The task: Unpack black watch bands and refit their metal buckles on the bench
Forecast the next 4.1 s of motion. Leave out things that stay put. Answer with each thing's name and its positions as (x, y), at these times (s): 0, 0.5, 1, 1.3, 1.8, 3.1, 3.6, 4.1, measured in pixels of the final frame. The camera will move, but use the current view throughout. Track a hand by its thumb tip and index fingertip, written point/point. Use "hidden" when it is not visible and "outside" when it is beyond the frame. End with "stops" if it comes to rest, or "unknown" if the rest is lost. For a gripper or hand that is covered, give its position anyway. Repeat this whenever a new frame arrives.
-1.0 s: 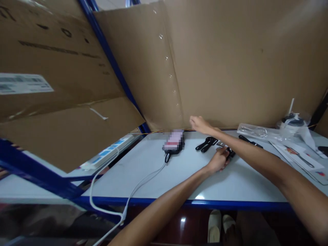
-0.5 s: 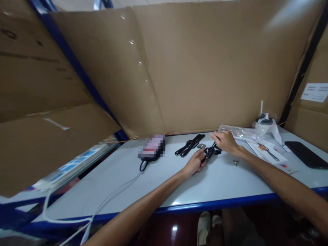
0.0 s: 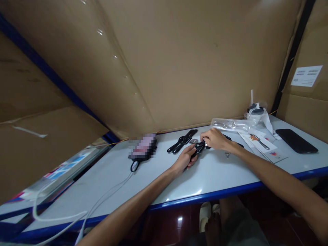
left hand: (200, 148)/(198, 150) (200, 148)/(198, 150) (201, 149)/(199, 150) (201, 149)/(200, 150) (201, 149)/(199, 151) (200, 148)/(200, 149) (197, 149)/(196, 143) (197, 144)/(195, 147)
right hand: (207, 138)/(201, 143) (205, 139)/(197, 142) (205, 142)/(194, 143) (205, 141)/(195, 143) (205, 140)/(194, 141) (198, 144)/(200, 145) (194, 141)/(196, 146) (195, 136)/(199, 144)

